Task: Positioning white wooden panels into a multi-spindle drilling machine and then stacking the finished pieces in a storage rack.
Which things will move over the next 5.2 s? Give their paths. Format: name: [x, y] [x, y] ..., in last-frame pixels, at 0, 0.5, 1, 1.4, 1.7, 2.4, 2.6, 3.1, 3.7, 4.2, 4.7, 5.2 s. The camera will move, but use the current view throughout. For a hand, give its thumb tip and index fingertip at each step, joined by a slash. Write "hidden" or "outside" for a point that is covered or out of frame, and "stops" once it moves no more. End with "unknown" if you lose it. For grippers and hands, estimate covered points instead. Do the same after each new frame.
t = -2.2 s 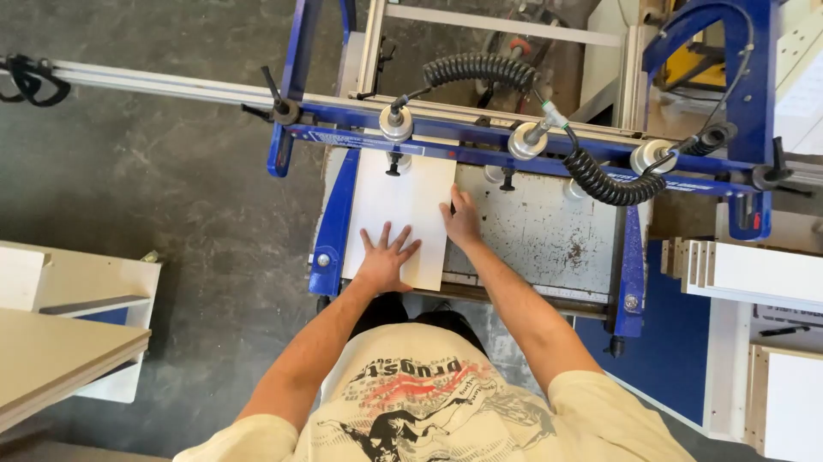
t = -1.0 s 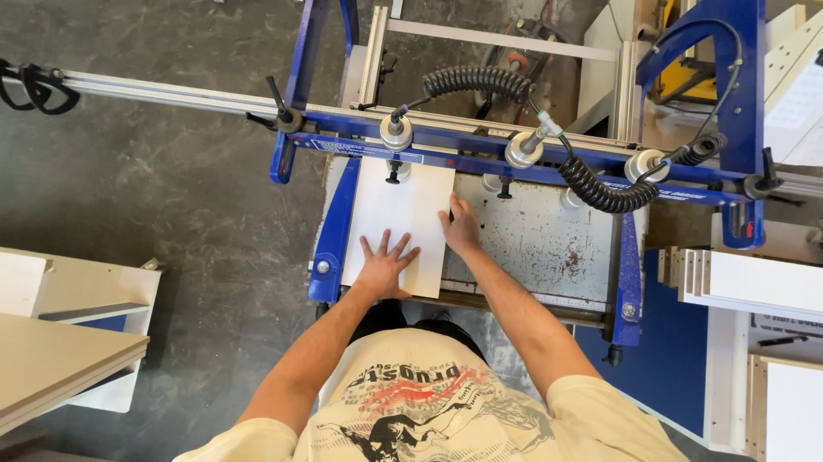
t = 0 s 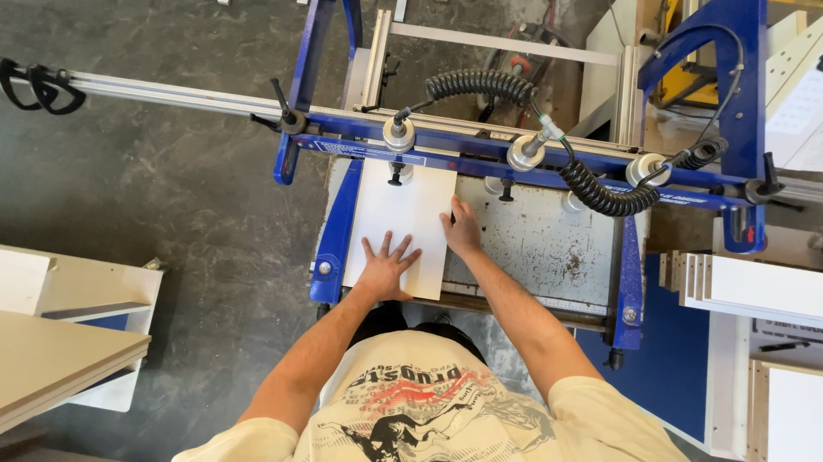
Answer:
white rectangular wooden panel: [400, 222] [400, 223] [405, 222] [404, 225] [411, 228] [507, 272] [535, 271] [569, 253] [577, 245] [573, 245] stops
left hand: [407, 300]/[420, 252] [407, 301]/[420, 253] [409, 302]/[421, 253] [389, 288]/[376, 262] [384, 272]/[368, 254] [468, 316]/[458, 301] [497, 308]/[485, 295] [518, 268]/[497, 253] [537, 252]/[529, 229] [530, 235]/[521, 216] [533, 235]/[518, 216] [530, 236]/[511, 220]
right hand: [441, 215]/[454, 196] [440, 216]/[453, 198] [428, 300]/[443, 273] [430, 302]/[443, 275] [441, 306]/[455, 279] [515, 353]/[540, 326] [539, 346]/[563, 326] [571, 332]/[580, 305] [568, 315]/[575, 290] [568, 315]/[575, 292] [568, 316]/[573, 295] [572, 317]/[576, 298]

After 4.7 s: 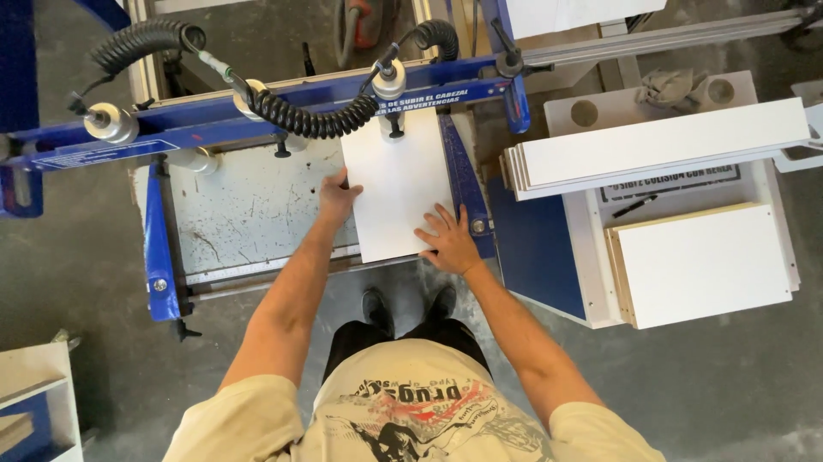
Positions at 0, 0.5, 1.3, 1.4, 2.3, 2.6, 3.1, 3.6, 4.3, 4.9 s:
left hand: [361, 185]/[345, 171] [363, 187]/[343, 177] [364, 188]/[345, 175] [363, 188]/[345, 175] [363, 189]/[345, 173] [363, 188]/[346, 172] [363, 188]/[345, 172] [363, 188]/[345, 172] [362, 188]/[344, 174] [382, 246]/[366, 227]
right hand: [419, 254]/[415, 232] [422, 254]/[419, 234] [420, 253]/[416, 234] [421, 253]/[417, 234] [420, 253]/[417, 234] [421, 253]/[416, 234] [421, 253]/[417, 234] [421, 253]/[416, 234] [421, 253]/[417, 234] [409, 268]/[421, 231]

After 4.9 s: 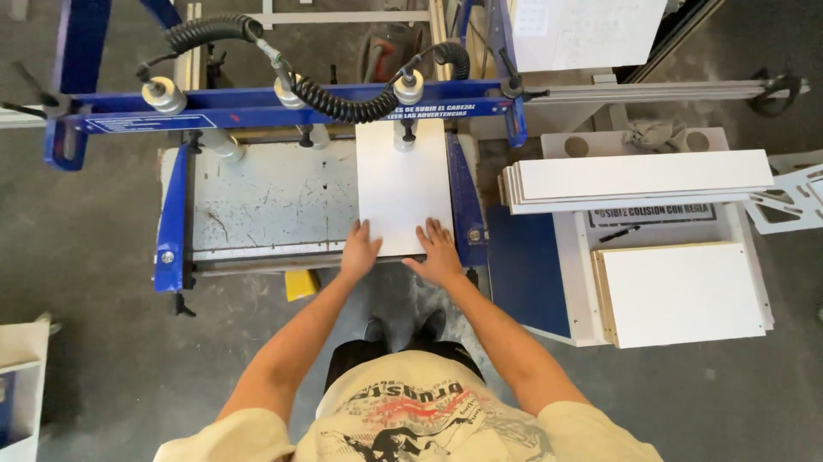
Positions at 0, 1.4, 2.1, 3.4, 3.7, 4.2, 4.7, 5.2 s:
white rectangular wooden panel: [404, 186] [563, 329] [664, 353] [685, 290] [669, 296] stops
left hand: [379, 239]/[366, 220] [490, 345]/[489, 363] [568, 321]/[581, 344] [621, 301]/[594, 295] [641, 333]/[630, 332] outside outside outside
right hand: [403, 261]/[417, 228] [548, 390]/[584, 339] [753, 360]/[737, 364] [748, 296]/[764, 292] [745, 311]/[748, 310] outside outside outside

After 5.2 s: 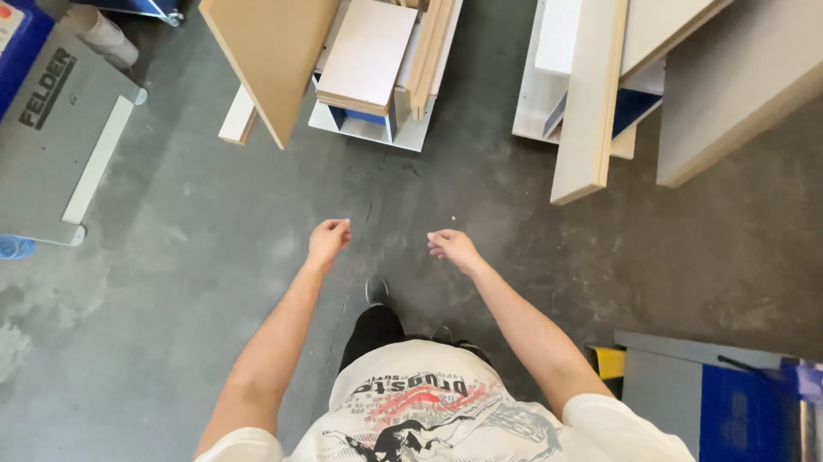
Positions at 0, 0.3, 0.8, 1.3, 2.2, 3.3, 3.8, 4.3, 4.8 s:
white rectangular wooden panel: [368, 50] [368, 50] [369, 64] [366, 76] [480, 158] outside [750, 446] [774, 443] [801, 448]
left hand: [349, 223]/[347, 226] [325, 133]/[326, 139] [323, 76]/[313, 82] [318, 61]/[312, 87] [451, 109]/[456, 99] [783, 433]/[772, 391] [805, 421]/[757, 397] [779, 407]/[743, 400] [807, 410]/[757, 392]
right hand: [430, 235]/[432, 238] [392, 136]/[396, 144] [368, 75]/[382, 85] [366, 65]/[380, 91] [481, 147]/[501, 157] outside outside outside outside

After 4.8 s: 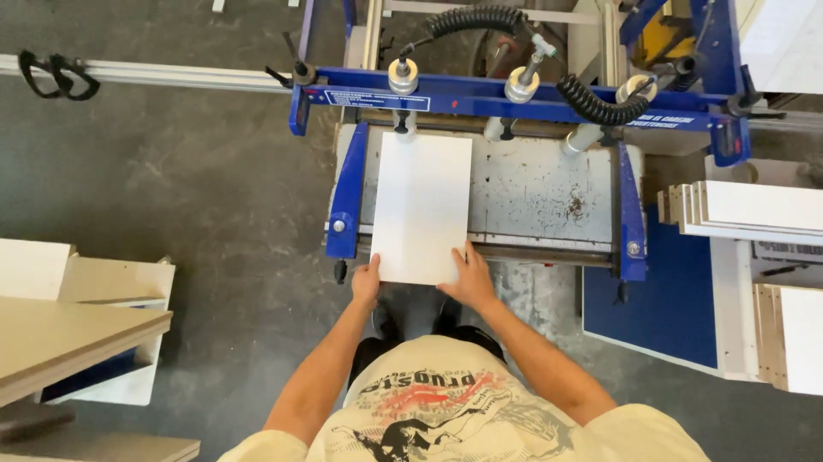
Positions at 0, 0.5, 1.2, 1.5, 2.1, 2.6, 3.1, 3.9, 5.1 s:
white rectangular wooden panel: [422, 207] [416, 180] [415, 176] [414, 177] [407, 174] stops
left hand: [378, 253]/[375, 269] [400, 254]/[397, 223] [426, 249]/[432, 219] [424, 247]/[429, 218] [416, 243]/[423, 209] [413, 242]/[422, 193] stops
right hand: [438, 288]/[455, 250] [433, 257]/[449, 217] [456, 185]/[468, 170] [453, 178]/[462, 163] [444, 170]/[456, 156] stops

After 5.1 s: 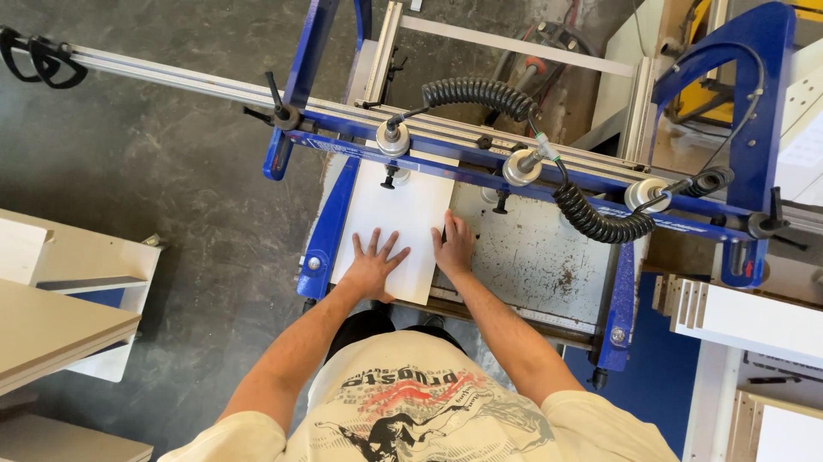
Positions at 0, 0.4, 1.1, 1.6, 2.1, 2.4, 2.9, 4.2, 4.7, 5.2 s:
white rectangular wooden panel: [393, 222] [393, 222] [394, 227] [398, 229] [431, 247] [488, 274] [545, 276] [566, 268] stops
right hand: [433, 228]/[447, 210] [432, 228]/[447, 211] [420, 256]/[448, 224] [420, 308]/[435, 278] [442, 333]/[464, 305] [490, 357]/[514, 335] [546, 355]/[567, 330] [549, 338]/[568, 310] stops

